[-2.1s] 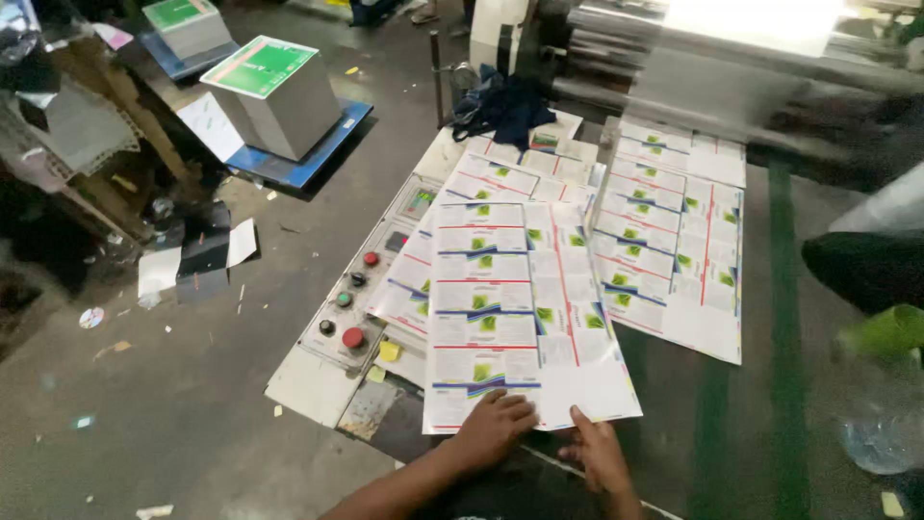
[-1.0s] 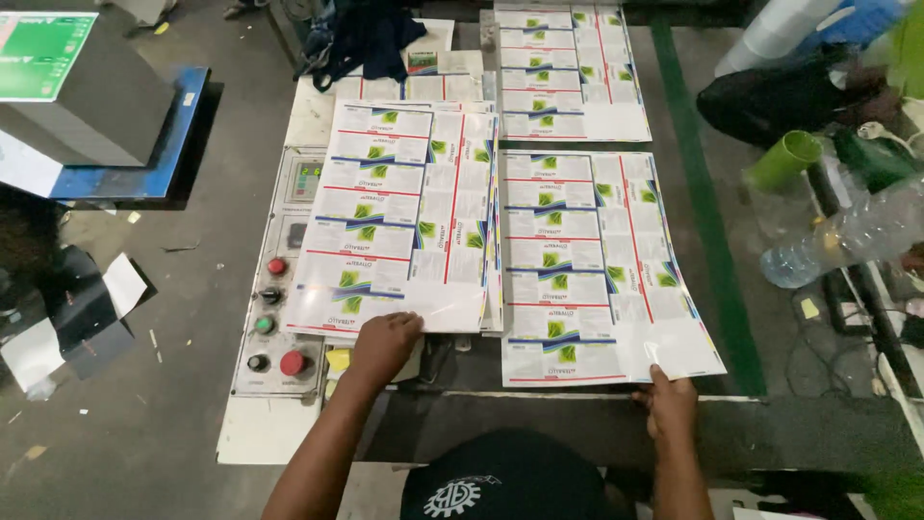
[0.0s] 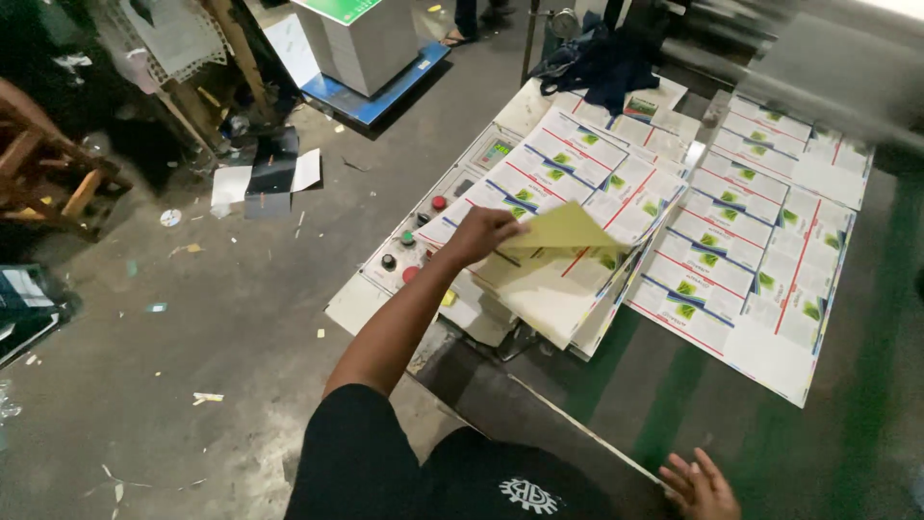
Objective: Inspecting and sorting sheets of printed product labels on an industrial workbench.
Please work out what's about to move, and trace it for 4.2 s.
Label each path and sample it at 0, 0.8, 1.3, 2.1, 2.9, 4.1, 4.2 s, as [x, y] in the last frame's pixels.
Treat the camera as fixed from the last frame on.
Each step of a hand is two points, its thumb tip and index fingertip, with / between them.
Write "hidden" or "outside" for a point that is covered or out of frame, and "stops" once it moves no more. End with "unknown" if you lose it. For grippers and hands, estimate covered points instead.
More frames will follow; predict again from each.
printed label sheet: [563, 195] [686, 291] [789, 338] [741, 233] stops
printed label sheet: hidden [523, 208] [553, 215] [553, 203] [634, 306] [729, 318] outside
printed label sheet: hidden hidden hidden hidden [516, 217] [537, 225] [538, 223]
left hand: [527, 241]/[509, 244] [550, 371]/[558, 342] [507, 321]/[516, 308] [530, 302]/[518, 296] [584, 388]/[590, 374] [506, 275]/[483, 277] [487, 249]/[471, 261]
right hand: [697, 465]/[700, 456] [691, 451]/[694, 442] [726, 507]/[721, 499] [708, 462]/[710, 452] [671, 435]/[684, 422] [763, 443]/[765, 438] [752, 456]/[758, 448]

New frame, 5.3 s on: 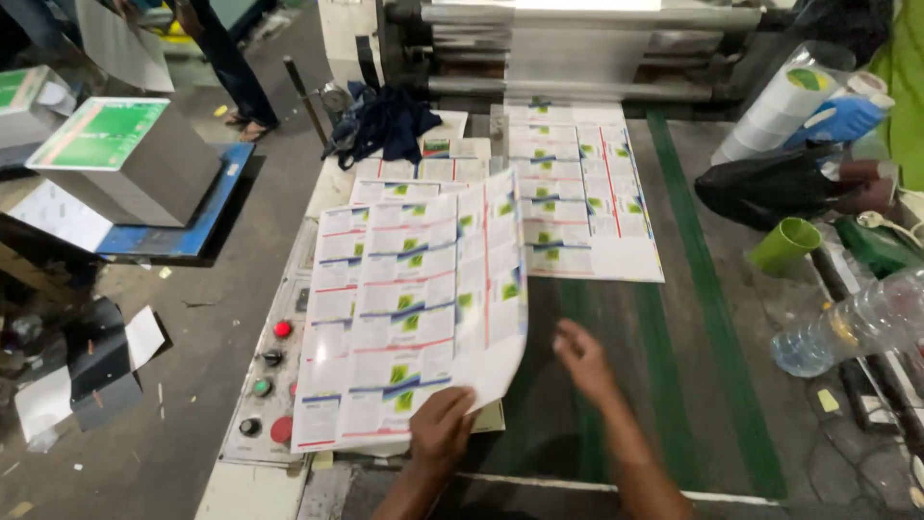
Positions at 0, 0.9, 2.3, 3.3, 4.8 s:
printed label sheet: [426, 311] [589, 319] [525, 226] stops
printed label sheet: [335, 318] [383, 313] [519, 364] [575, 322] [540, 255]
printed label sheet: hidden hidden [372, 287] [396, 288] [502, 357]
left hand: [468, 406]/[465, 393] [411, 428]/[416, 396] [464, 420]/[465, 390] [404, 375]/[404, 369] [496, 442]/[500, 422]
right hand: [555, 344]/[559, 321] [670, 420]/[673, 411] [615, 442]/[617, 431] [646, 398]/[647, 393] [591, 437]/[591, 424]

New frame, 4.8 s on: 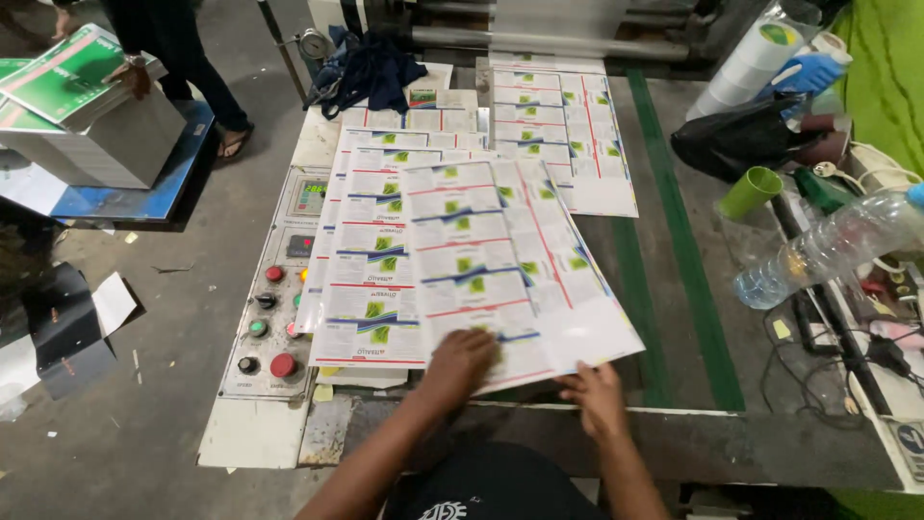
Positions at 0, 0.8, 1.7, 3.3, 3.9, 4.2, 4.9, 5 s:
printed label sheet: [505, 274] [574, 256] [588, 197] [588, 197] [588, 197] [588, 197] hidden hidden
printed label sheet: [368, 260] [388, 242] [420, 273] [556, 167] stops
printed label sheet: hidden hidden hidden [446, 494] [444, 488] [490, 459] [585, 399] [585, 397]
printed label sheet: hidden hidden hidden hidden [343, 254] [364, 263] [381, 256] [384, 258]
left hand: [495, 365]/[498, 348] [401, 325]/[387, 331] [480, 373]/[488, 359] [442, 409]/[439, 401] [510, 452]/[508, 433] [445, 351]/[421, 321] [397, 333]/[404, 330] [396, 332]/[402, 328]
right hand: [579, 363]/[578, 353] [619, 355]/[617, 350] [530, 385]/[527, 360] [646, 377]/[650, 360] [592, 419]/[590, 394] unknown

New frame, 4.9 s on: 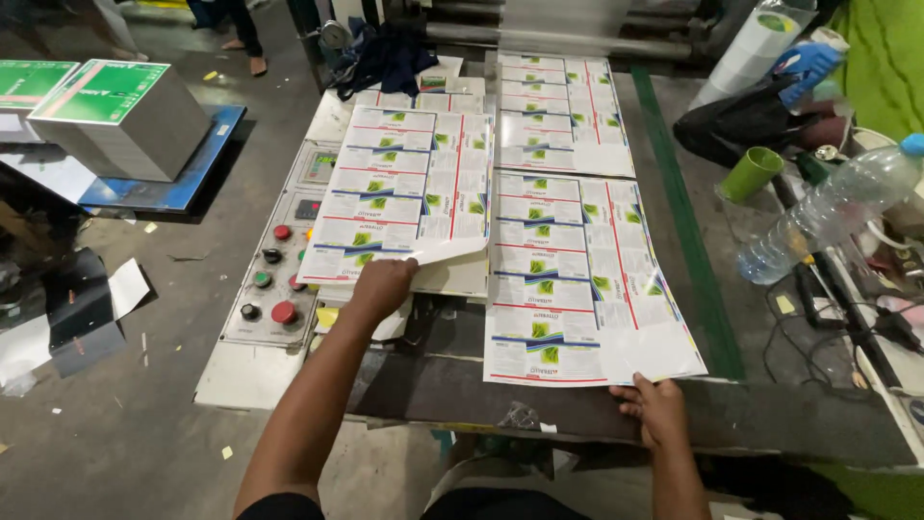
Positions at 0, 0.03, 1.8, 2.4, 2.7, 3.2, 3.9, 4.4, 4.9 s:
printed label sheet: [580, 277] [581, 276] [579, 140] [579, 140] [579, 140] [579, 140] hidden hidden hidden
printed label sheet: [397, 195] [400, 197] hidden [603, 254] [594, 244] [576, 123] stops
printed label sheet: hidden hidden [433, 188] [426, 205] [421, 205] [477, 280] [621, 293] [608, 257] [589, 102]
printed label sheet: hidden hidden hidden hidden hidden [368, 219] [415, 200] [424, 217] [391, 219]
left hand: [408, 278]/[414, 277] [407, 277]/[413, 275] [420, 262]/[421, 264] [431, 303]/[420, 293] [413, 260]/[411, 257] [536, 374]/[534, 358] [417, 293]/[416, 292] [446, 310]/[429, 308] [391, 265]/[387, 263]

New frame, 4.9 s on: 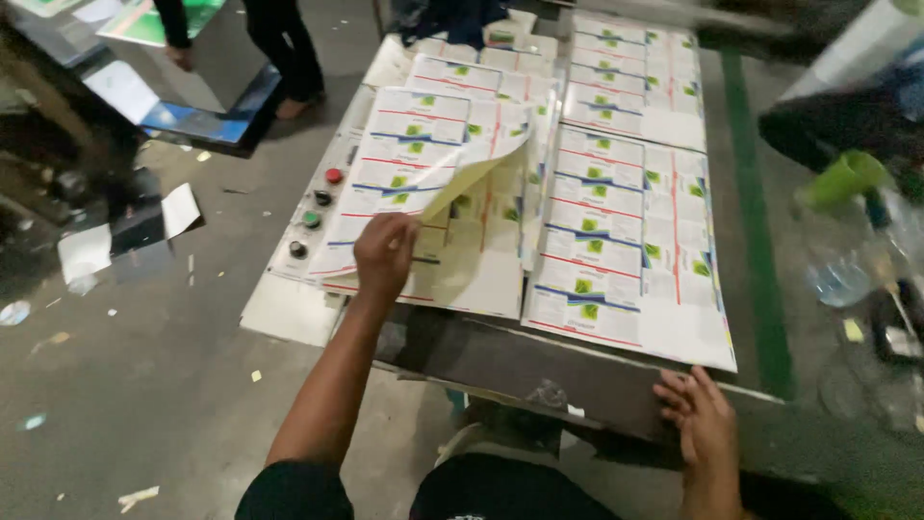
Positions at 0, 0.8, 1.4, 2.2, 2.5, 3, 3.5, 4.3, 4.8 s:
printed label sheet: [426, 181] [573, 292] [653, 321] [647, 244] stops
printed label sheet: hidden [402, 196] [441, 193] [442, 221] [504, 253] [607, 301] [652, 323] [641, 270] [669, 139]
printed label sheet: hidden hidden hidden hidden [456, 113] [458, 146] [467, 154] [485, 202] [555, 270]
left hand: [419, 228]/[416, 226] [486, 333]/[484, 294] [437, 272]/[436, 269] [447, 296]/[445, 287] [532, 369]/[535, 351] [475, 278]/[477, 237] [447, 227]/[442, 231] [464, 289]/[460, 283] [568, 383]/[569, 368]
right hand: [689, 376]/[687, 364] [684, 402]/[688, 380] [726, 465]/[731, 451] [686, 379]/[683, 374] [604, 391]/[603, 368] [689, 429]/[687, 417] [719, 473]/[717, 462] [691, 399]/[689, 390] [605, 392]/[601, 376]

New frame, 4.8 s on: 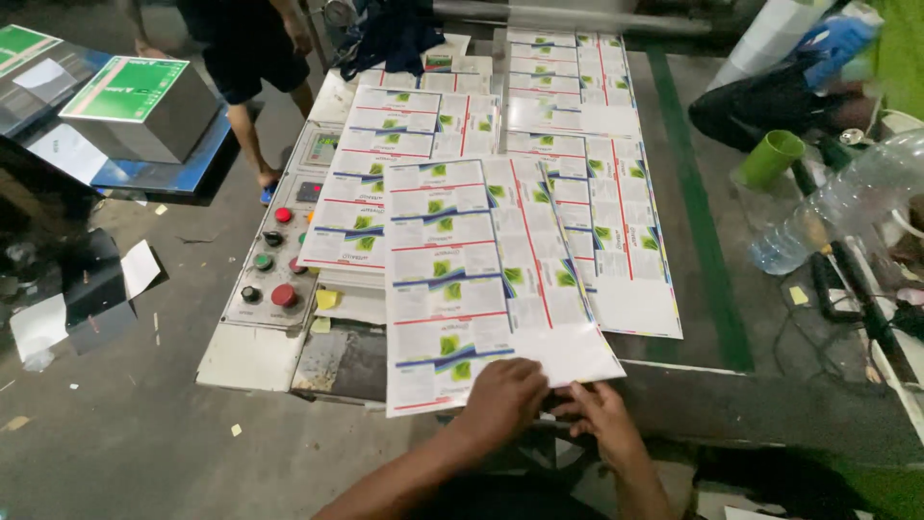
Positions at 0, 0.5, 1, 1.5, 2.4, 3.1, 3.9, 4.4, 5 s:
printed label sheet: [484, 282] [571, 313] [609, 327] [585, 299] [579, 147] stops
printed label sheet: [383, 166] [390, 178] [394, 178] [392, 197] [429, 263] [388, 248] [375, 189] [376, 242] [381, 237]
printed label sheet: hidden hidden hidden hidden hidden [533, 296] [614, 327] [606, 274] [576, 195]
left hand: [538, 387]/[537, 373] [435, 284]/[425, 240] [403, 240]/[403, 238] [410, 283]/[393, 285] [499, 332]/[483, 337] [296, 264]/[306, 279] [432, 286]/[459, 256] [454, 340]/[448, 300] [447, 322]/[448, 292]
right hand: [581, 389]/[575, 374] [672, 416]/[669, 405] [694, 453]/[692, 443] [662, 428]/[659, 423] [561, 386]/[560, 365] [589, 370]/[589, 362] [686, 433]/[693, 418] [673, 355]/[673, 348] [624, 263]/[622, 260]

